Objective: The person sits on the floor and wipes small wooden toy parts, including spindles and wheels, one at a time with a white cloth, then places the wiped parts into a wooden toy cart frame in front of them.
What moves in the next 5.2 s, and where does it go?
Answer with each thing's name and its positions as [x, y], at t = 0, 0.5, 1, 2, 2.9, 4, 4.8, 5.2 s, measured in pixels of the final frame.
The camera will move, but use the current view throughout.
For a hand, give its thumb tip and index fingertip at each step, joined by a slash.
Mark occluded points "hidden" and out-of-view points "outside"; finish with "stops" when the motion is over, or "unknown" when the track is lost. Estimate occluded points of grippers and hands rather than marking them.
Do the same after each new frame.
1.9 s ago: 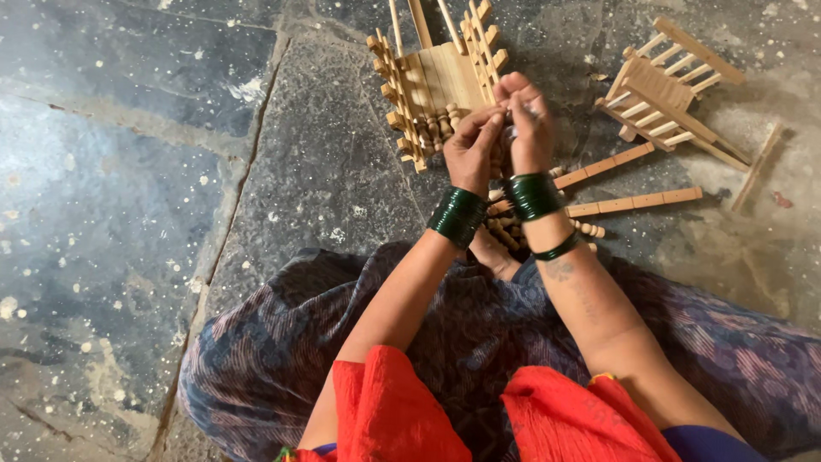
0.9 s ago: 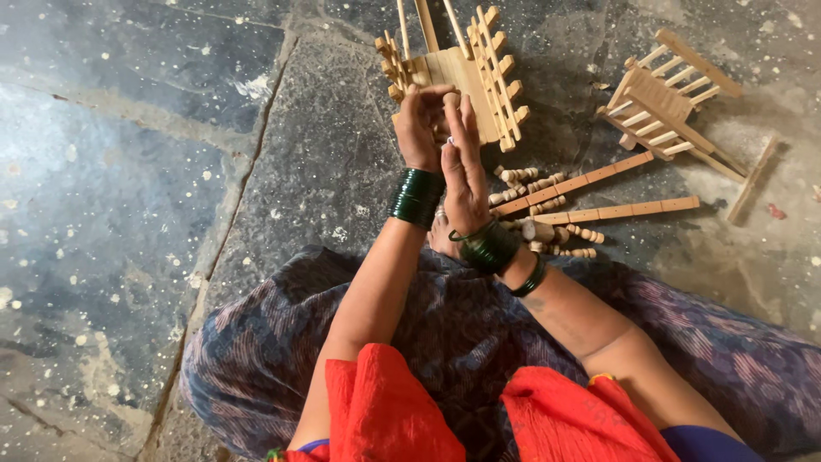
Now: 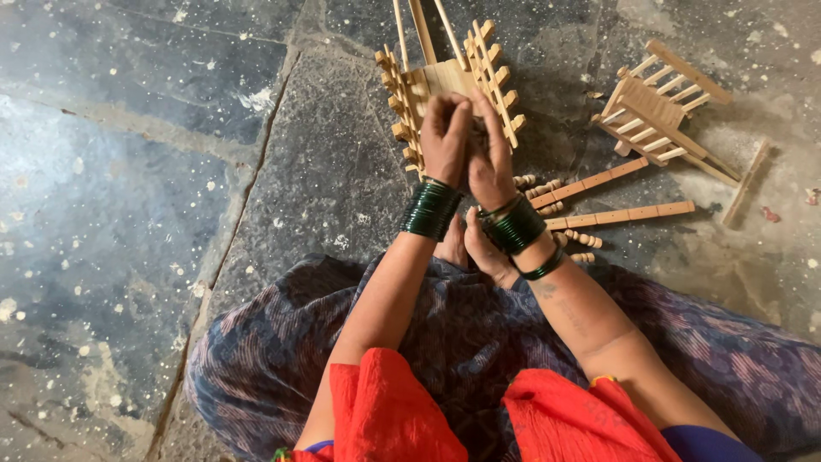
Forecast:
white cloth: [514, 126] [517, 122] [515, 112] [509, 146] [505, 174] [481, 167] [539, 191] [538, 197]
turned wooden spindle: [501, 111] [500, 92] [493, 96] [501, 118] [484, 146] [467, 145] stops
left hand: [462, 106]/[462, 106] [486, 99]/[483, 90] [469, 92]/[469, 74] [476, 113]/[491, 125] [487, 197]/[493, 183] [495, 233]/[497, 230] [492, 240]/[491, 242] [492, 243]/[490, 243]
right hand: [465, 137]/[479, 89] [486, 112]/[514, 76] [515, 107]/[516, 73] [511, 115]/[501, 95] [488, 168]/[482, 162] [474, 167]/[478, 136] [534, 168]/[528, 164] [523, 179]/[520, 179]

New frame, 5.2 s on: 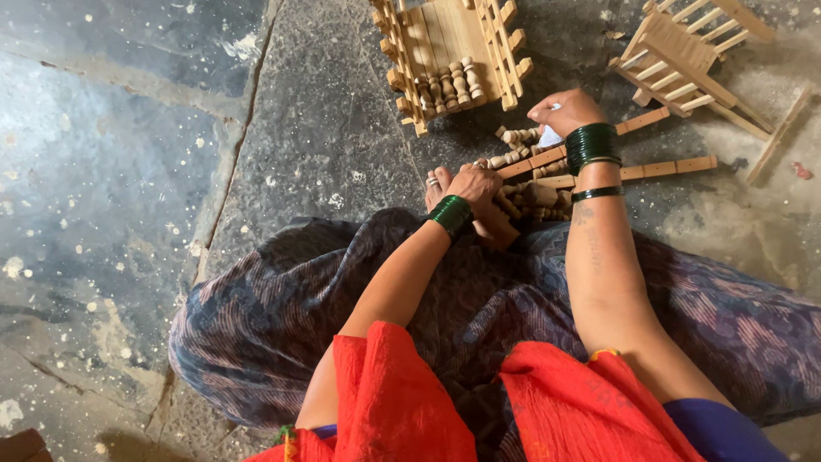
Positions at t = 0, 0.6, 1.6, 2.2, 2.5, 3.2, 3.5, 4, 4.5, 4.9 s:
white cloth: [549, 133] [532, 148] [525, 139] [524, 131] [522, 128] [505, 110] [501, 104] [513, 102] [502, 86] [509, 85]
turned wooden spindle: [520, 135] [512, 135] [499, 134] [497, 129] [500, 129] [489, 107] [486, 110] [499, 93] [505, 81] [509, 72]
left hand: [496, 187]/[495, 187] [495, 184]/[497, 184] [487, 148]/[477, 137] [487, 147]/[479, 134] [495, 145]/[484, 130] [475, 103]/[493, 121] [480, 114]/[483, 107] [478, 97]/[496, 112] [484, 86]/[484, 72] [503, 84]/[490, 67]
right hand: [532, 114]/[530, 114] [525, 138]/[522, 129] [509, 139]/[509, 124] [509, 129]/[504, 116] [503, 124]/[503, 118] [493, 92]/[488, 72] [487, 82]/[487, 61] [505, 74]/[495, 57] [502, 55]/[500, 40] [534, 40]/[514, 42]

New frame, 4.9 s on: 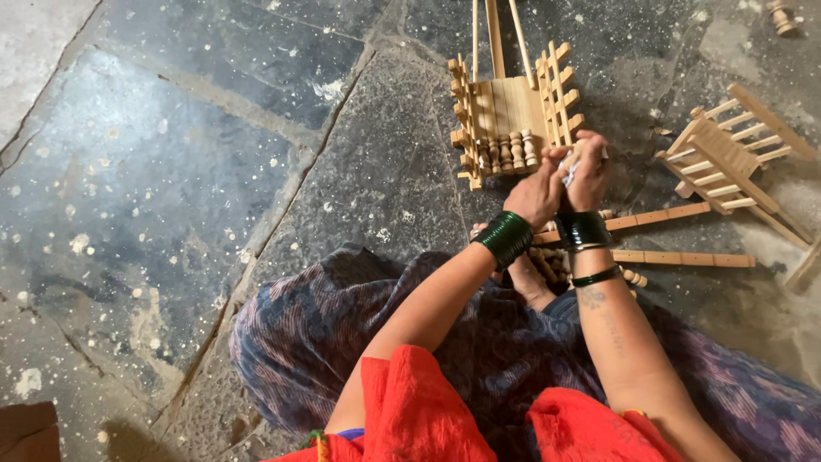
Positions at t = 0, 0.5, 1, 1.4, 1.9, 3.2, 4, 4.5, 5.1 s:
white cloth: [570, 169] [584, 176] [568, 195] [536, 208] [552, 182] hidden [585, 217] [543, 222] [538, 221]
turned wooden spindle: [570, 158] [582, 169] [517, 183] [515, 182] [544, 162] [516, 163] [524, 171] stops
turned wooden spindle: hidden hidden [546, 217] [546, 217] [546, 217] [546, 217] [546, 217] [539, 230] [525, 204]
left hand: [564, 168]/[552, 150] [577, 182]/[572, 201] [520, 170]/[536, 198] [517, 184]/[528, 212] [519, 192]/[526, 204] [513, 217]/[520, 219] [511, 223]/[519, 223] [511, 234]/[517, 230] [526, 209]/[518, 178]
right hand: [599, 136]/[579, 134] [616, 131]/[590, 139] [547, 188]/[544, 154] [523, 214]/[518, 161] [540, 196]/[541, 150] [526, 153]/[506, 135] [565, 205]/[569, 197] [528, 226]/[537, 216] [520, 199]/[519, 199]

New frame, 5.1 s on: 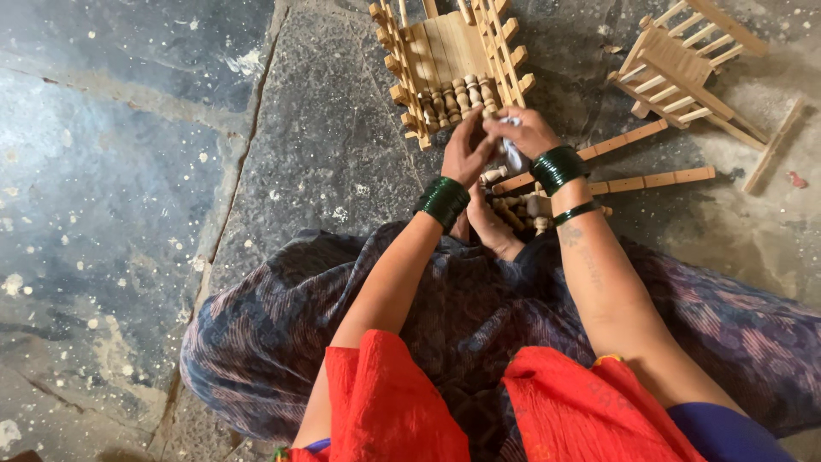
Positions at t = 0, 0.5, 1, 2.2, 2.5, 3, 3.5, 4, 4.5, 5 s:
white cloth: [511, 144] [513, 126] [466, 103] [520, 79] [499, 102] [491, 98] [476, 96] [521, 161] [534, 211] [532, 218]
turned wooden spindle: [491, 119] [505, 108] [461, 92] [502, 115] [494, 111] [484, 78] [486, 85] [540, 62] [504, 91] [499, 73]
left hand: [495, 133]/[481, 99] [499, 119]/[499, 94] [459, 87]/[461, 81] [476, 84]/[505, 83] [470, 82]/[491, 77] [474, 77]/[494, 70] [457, 74]/[480, 94] [507, 148]/[502, 161] [531, 189]/[516, 185] [529, 199]/[515, 191]
right hand: [487, 122]/[486, 123] [515, 78]/[520, 49] [473, 99]/[482, 67] [539, 67]/[544, 33] [532, 84]/[503, 54] [471, 93]/[487, 45] [468, 115]/[467, 77] [533, 69]/[539, 45] [507, 91]/[512, 87] [504, 93]/[493, 81]

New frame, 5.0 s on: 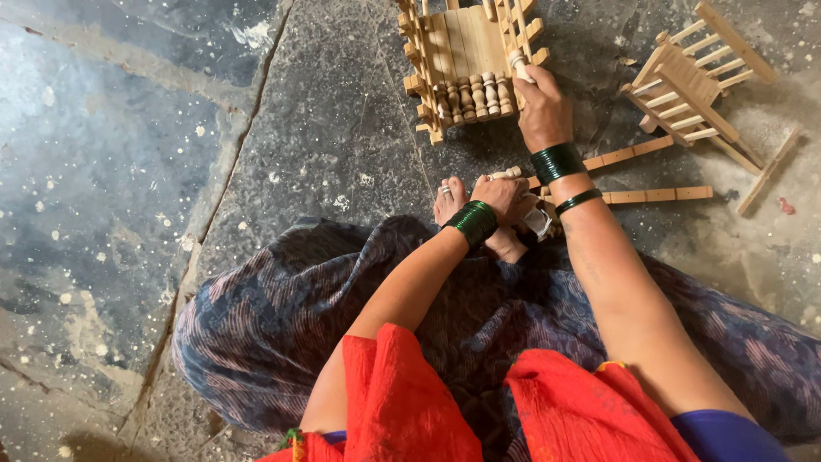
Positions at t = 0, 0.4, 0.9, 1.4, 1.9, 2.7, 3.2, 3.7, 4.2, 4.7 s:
white cloth: [538, 221] [532, 227] [528, 229] [525, 228] [525, 231] [524, 231] [519, 236] [513, 243] [507, 161] [506, 124]
turned wooden spindle: [521, 68] [515, 81] [511, 90] [511, 90] [511, 90] [511, 90] [511, 90] [511, 90] [511, 90] hidden
turned wooden spindle: [559, 162] [559, 162] [559, 162] [559, 162] [559, 162] [559, 162] [559, 162] [563, 173] [577, 125] [491, 115]
left hand: [537, 200]/[522, 192] [533, 205]/[524, 194] [535, 206]/[522, 196] [533, 207]/[520, 199] [532, 210]/[517, 202] [532, 210]/[519, 203] [525, 216]/[515, 207] [522, 225]/[518, 214] [491, 143]/[487, 150] [493, 106]/[497, 115]
right hand: [524, 89]/[515, 75] [514, 101]/[504, 94] [526, 92]/[521, 76] [537, 100]/[565, 59] [512, 121]/[508, 41] [513, 116]/[510, 56] [595, 110]/[604, 93] [531, 175]/[564, 152] [559, 151]/[579, 93] [495, 154]/[493, 98]

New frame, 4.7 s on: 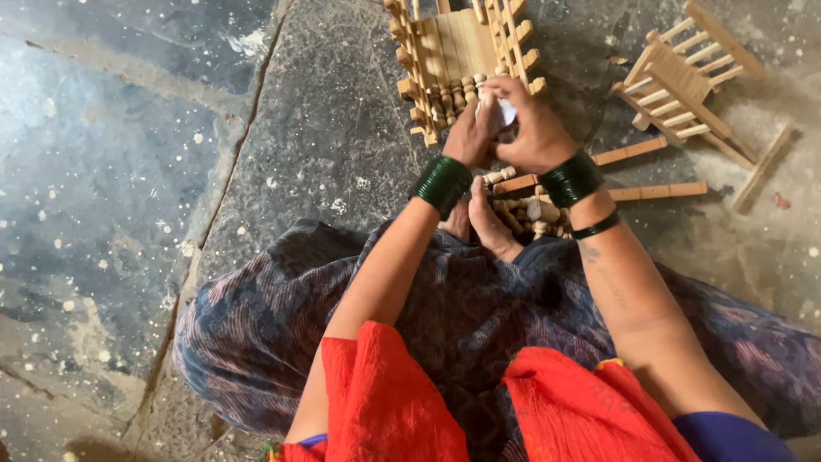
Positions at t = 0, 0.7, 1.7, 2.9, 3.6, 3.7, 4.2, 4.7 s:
white cloth: [504, 112] [513, 72] [494, 60] [511, 80] [505, 117] [493, 97] [517, 167] [521, 210]
turned wooden spindle: [489, 99] [504, 85] hidden [503, 72] [529, 92] [519, 92] [591, 69] [537, 98]
left hand: [490, 93]/[494, 103] [496, 58]/[503, 56] [507, 59]/[488, 45] [511, 72]/[514, 71] [505, 100]/[516, 81] [499, 101]/[507, 80] [512, 163]/[511, 157] [525, 193]/[516, 191]
right hand: [494, 141]/[491, 84] [487, 132]/[524, 39] [480, 116]/[515, 34] [482, 148]/[511, 43] [517, 134]/[510, 55] [493, 136]/[510, 56] [547, 95]/[607, 25] [520, 114]/[523, 69]

